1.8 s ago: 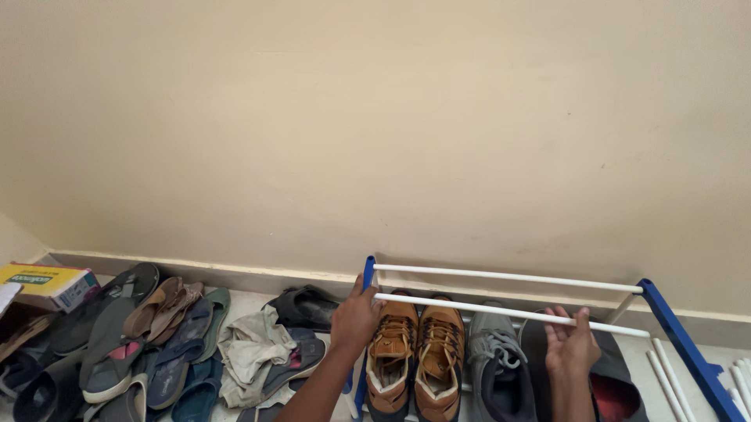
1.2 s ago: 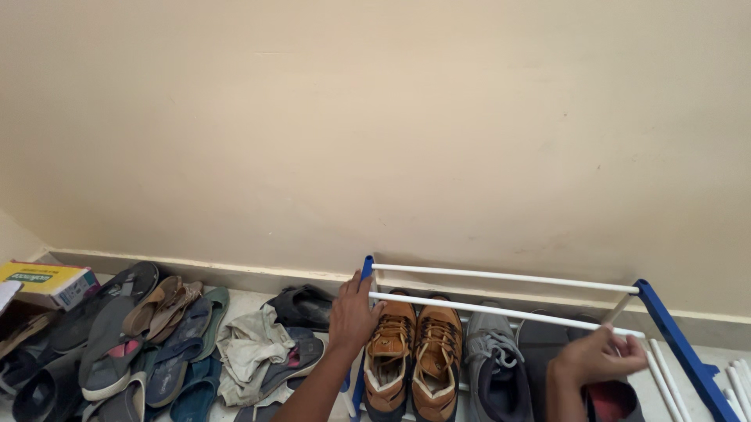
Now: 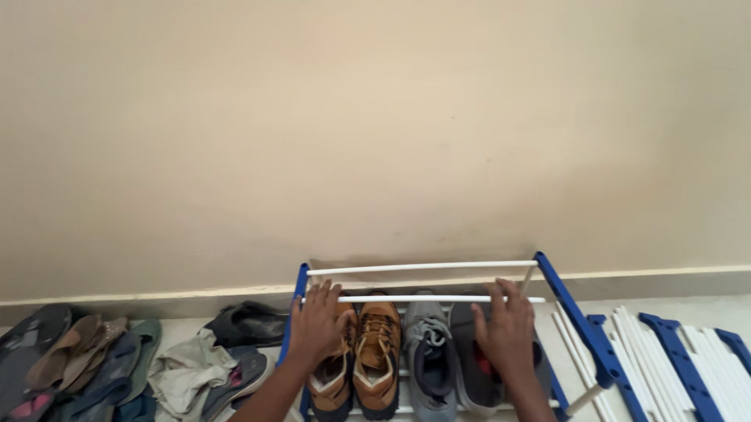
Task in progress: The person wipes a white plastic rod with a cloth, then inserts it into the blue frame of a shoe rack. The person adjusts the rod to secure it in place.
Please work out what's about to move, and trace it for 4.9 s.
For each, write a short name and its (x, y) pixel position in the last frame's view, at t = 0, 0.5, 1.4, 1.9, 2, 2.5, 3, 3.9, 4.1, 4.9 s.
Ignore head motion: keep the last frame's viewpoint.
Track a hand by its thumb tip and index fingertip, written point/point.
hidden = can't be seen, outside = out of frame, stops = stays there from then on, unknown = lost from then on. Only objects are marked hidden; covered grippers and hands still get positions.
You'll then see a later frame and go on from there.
white plastic rod: (584, 363) (584, 363) (601, 397) (620, 404) (627, 377) (687, 283) (127, 153) (76, 341) (87, 350) (72, 357)
left hand: (348, 312)/(335, 284) (555, 348)/(554, 304) (548, 361)/(596, 336) (518, 356)/(560, 319) (507, 356)/(541, 309) (483, 301)/(457, 240) (214, 140)/(180, 74) (122, 269)/(128, 243) (125, 286)/(90, 231) (143, 297)/(103, 232)
right hand: (475, 306)/(487, 283) (605, 303)/(618, 298) (585, 398)/(584, 394) (591, 390)/(610, 382) (610, 389)/(623, 383) (656, 275)/(670, 283) (299, 181)/(314, 169) (187, 293)/(221, 276) (195, 312)/(226, 293) (222, 345)/(235, 317)

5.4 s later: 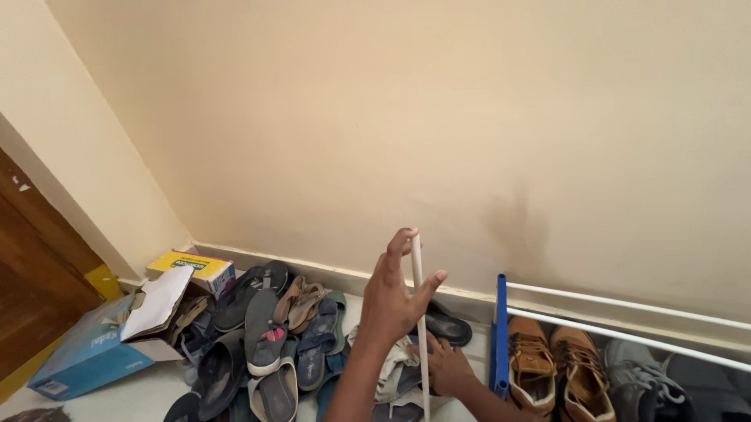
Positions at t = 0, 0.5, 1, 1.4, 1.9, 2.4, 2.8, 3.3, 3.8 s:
beige cloth: (397, 366) (399, 366) (432, 304) (485, 311) (473, 305) (430, 337) (432, 353) (428, 343) (427, 353)
left hand: (446, 273)/(410, 227) (447, 267)/(411, 224) (441, 263)/(408, 222) (448, 263)/(416, 224) (415, 239)/(418, 223) (404, 236)/(402, 220) (405, 236)/(410, 224) (414, 238)/(415, 221) (411, 239)/(415, 224)
right hand: (427, 381)/(409, 343) (415, 368)/(415, 364) (452, 257)/(448, 263) (504, 216)/(501, 218) (491, 198)/(484, 200) (412, 222)/(416, 223) (420, 254)/(415, 243) (424, 233)/(407, 226) (419, 238)/(403, 237)

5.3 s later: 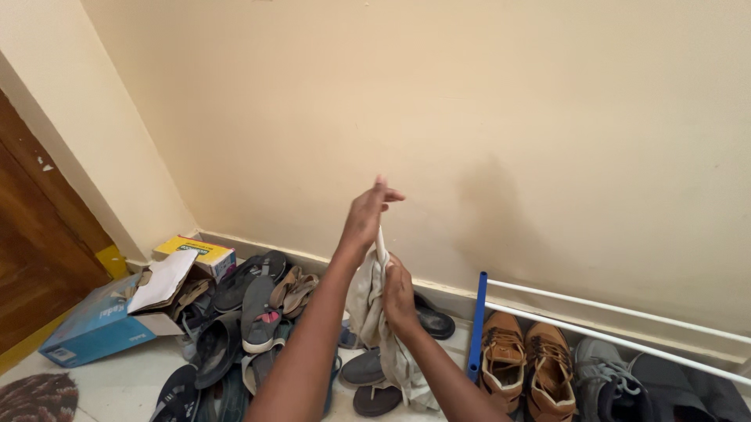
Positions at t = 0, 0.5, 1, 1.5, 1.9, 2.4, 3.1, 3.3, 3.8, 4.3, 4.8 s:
white plastic rod: (386, 307) (398, 317) (398, 316) (398, 320) (400, 314) (396, 313) (393, 305) (393, 309) (401, 312) (401, 311) (396, 315)
beige cloth: (378, 319) (391, 322) (390, 317) (417, 330) (423, 328) (384, 316) (383, 360) (382, 327) (390, 323) (387, 360) (388, 360)
left hand: (382, 176)/(403, 198) (407, 205)/(419, 213) (405, 204)/(414, 206) (409, 209)/(409, 197) (408, 201)/(409, 196) (404, 195)/(409, 193) (394, 199)/(401, 197) (398, 197)/(406, 194) (411, 197)/(415, 193) (414, 198)/(416, 197) (404, 201)/(411, 200)
right hand: (395, 261)/(377, 254) (401, 257)/(383, 254) (400, 243)/(380, 237) (428, 243)/(420, 238) (430, 248)/(420, 250) (403, 241)/(387, 234) (401, 321)/(390, 313) (397, 271)/(391, 257) (403, 257)/(393, 246) (402, 326)/(400, 325) (397, 332)/(396, 325)

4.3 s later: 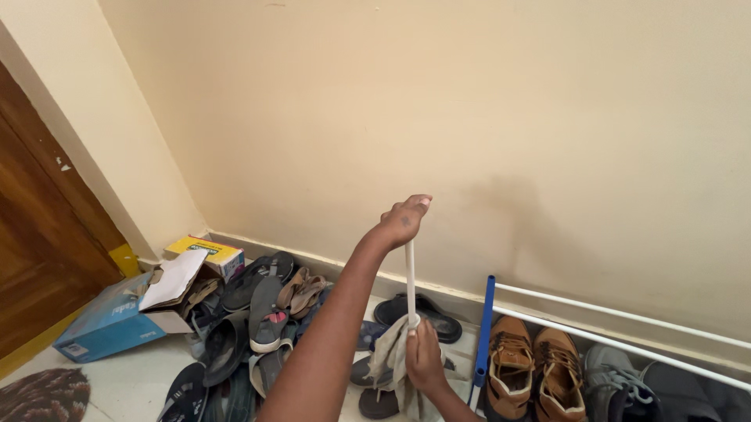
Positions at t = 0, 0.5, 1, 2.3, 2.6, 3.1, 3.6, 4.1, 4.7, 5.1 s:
white plastic rod: (412, 314) (407, 318) (406, 321) (456, 279) (553, 247) (500, 284) (478, 237) (412, 248) (393, 274) (372, 285)
beige cloth: (397, 363) (397, 364) (399, 330) (418, 361) (433, 355) (406, 324) (376, 352) (428, 316) (421, 316) (384, 311)
left hand: (426, 200)/(427, 198) (416, 202)/(422, 201) (413, 203)/(421, 199) (419, 275)/(412, 260) (424, 317)/(426, 286) (406, 286)/(408, 257) (326, 278)/(339, 278) (382, 285)/(412, 262) (391, 280)/(401, 270) (320, 247)/(346, 243)
right hand: (412, 330)/(410, 329) (407, 335)/(406, 329) (400, 254)/(394, 251) (436, 313)/(431, 304) (469, 291)/(453, 278) (525, 291)/(536, 279) (527, 289)/(505, 301) (470, 319)/(450, 333) (445, 341)/(442, 342) (448, 362)/(445, 385)

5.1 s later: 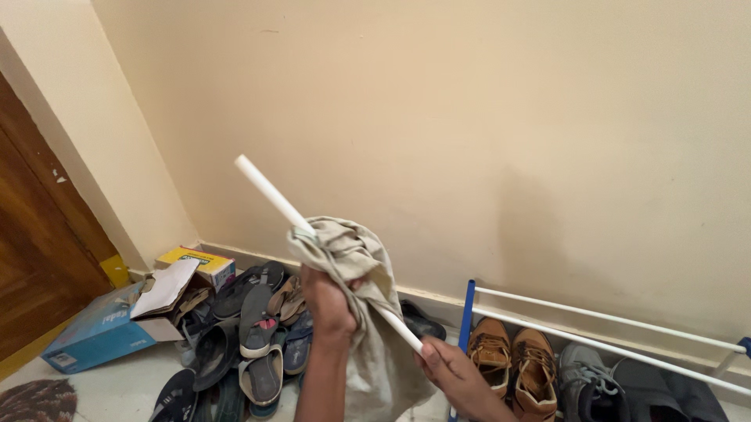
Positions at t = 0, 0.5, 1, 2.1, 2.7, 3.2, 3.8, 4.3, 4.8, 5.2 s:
white plastic rod: (358, 281) (385, 303) (384, 310) (373, 325) (376, 298) (394, 323) (384, 325) (388, 300) (388, 311) (402, 332)
beige cloth: (366, 299) (354, 297) (367, 308) (321, 302) (388, 307) (350, 314) (326, 314) (392, 306) (383, 316) (366, 286)
left hand: (311, 244)/(334, 240) (274, 240)/(301, 238) (295, 265)/(322, 275) (233, 266)/(259, 241) (342, 278)/(363, 271) (276, 260)/(302, 244) (237, 261)/(271, 262) (350, 270)/(375, 269) (326, 272)/(355, 272) (331, 270)/(351, 254)
right hand: (425, 348)/(423, 370) (448, 347)/(448, 336) (437, 341)/(439, 328) (472, 373)/(478, 402) (415, 331)/(424, 339) (474, 374)/(478, 387) (475, 384)/(470, 373) (435, 361)/(427, 360) (433, 368)/(432, 372) (441, 387)/(430, 392)

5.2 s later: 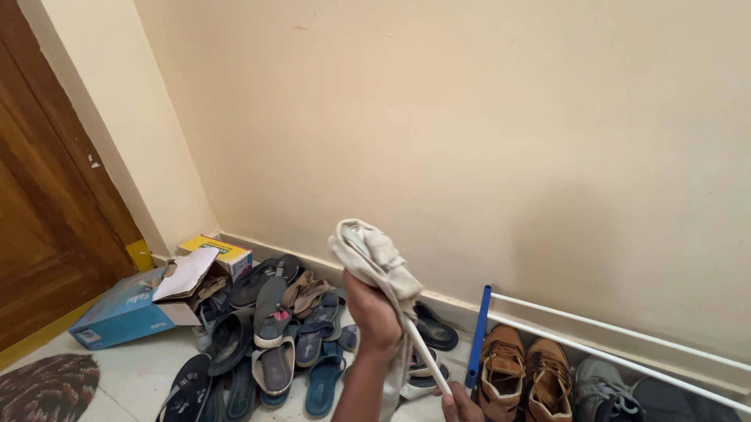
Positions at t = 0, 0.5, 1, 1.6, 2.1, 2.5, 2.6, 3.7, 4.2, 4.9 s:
white plastic rod: (413, 331) (420, 314) (433, 325) (444, 339) (444, 338) (435, 329) (434, 323) (422, 304) (417, 302) (412, 306)
beige cloth: (385, 281) (425, 322) (441, 337) (446, 340) (422, 360) (423, 334) (421, 334) (409, 341) (402, 362) (403, 324)
left hand: (351, 263)/(371, 248) (400, 294)/(418, 285) (414, 301)/(434, 297) (415, 301)/(436, 305) (433, 275)/(430, 252) (434, 265)/(439, 256) (432, 260)/(439, 251) (433, 241)/(439, 226) (425, 227)/(428, 216) (418, 222)/(421, 217)
right hand: (450, 388)/(438, 392) (476, 346)/(455, 345) (452, 303)/(441, 305) (480, 289)/(446, 279) (440, 284)/(435, 285) (454, 267)/(437, 256) (445, 255)/(434, 248) (438, 267)/(423, 266) (425, 320)/(411, 319) (425, 228)/(412, 231)

